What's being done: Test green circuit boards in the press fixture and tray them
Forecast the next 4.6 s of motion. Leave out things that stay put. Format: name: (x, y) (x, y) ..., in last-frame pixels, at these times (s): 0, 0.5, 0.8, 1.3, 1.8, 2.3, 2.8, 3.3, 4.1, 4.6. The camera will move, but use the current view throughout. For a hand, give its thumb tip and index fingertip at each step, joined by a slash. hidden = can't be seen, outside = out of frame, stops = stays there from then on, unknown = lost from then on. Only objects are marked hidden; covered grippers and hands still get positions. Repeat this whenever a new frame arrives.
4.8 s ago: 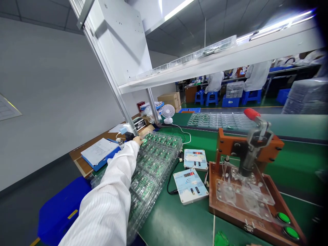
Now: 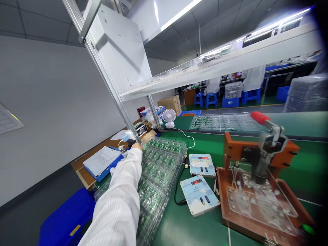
green circuit board: hidden hidden hidden outside outside outside outside (267, 211) (283, 217) (278, 218)
left hand: (148, 145)/(144, 147) (155, 159)/(154, 161) outside outside (239, 198)/(236, 193) (237, 195)/(242, 190) (237, 195)/(241, 192) (238, 197)/(240, 189) (235, 194)/(232, 181) (232, 192)/(232, 182)

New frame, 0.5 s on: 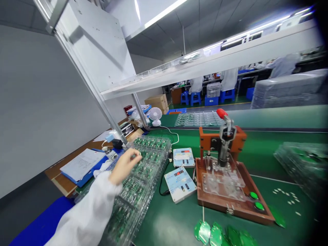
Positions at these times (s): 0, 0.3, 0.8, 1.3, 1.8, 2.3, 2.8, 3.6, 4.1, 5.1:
green circuit board: hidden hidden outside (273, 229) (277, 233) (262, 221) (230, 188) (239, 190) (237, 192) (230, 187)
left hand: (140, 156)/(139, 158) (200, 242)/(199, 245) outside (211, 181)/(209, 177) (210, 179)/(213, 174) (210, 179)/(213, 176) (210, 180)/(212, 174) (208, 178)/(206, 168) (206, 177)/(206, 169) (203, 176)/(201, 183)

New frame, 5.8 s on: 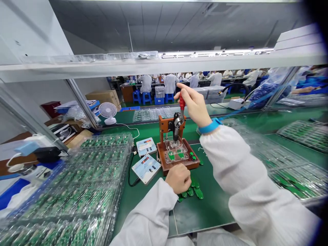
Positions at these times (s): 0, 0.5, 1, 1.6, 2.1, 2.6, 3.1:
red-handled press lever: (182, 102) (181, 130) (182, 134) (182, 133) stops
left hand: (187, 176)/(185, 181) (190, 178)/(186, 182) (190, 183)/(186, 184) (190, 174)/(190, 178) (153, 168)/(149, 149) (155, 171)/(150, 150) (152, 171)/(148, 150)
right hand: (179, 87)/(173, 86) (185, 136)/(178, 132) (184, 142)/(182, 131) stops

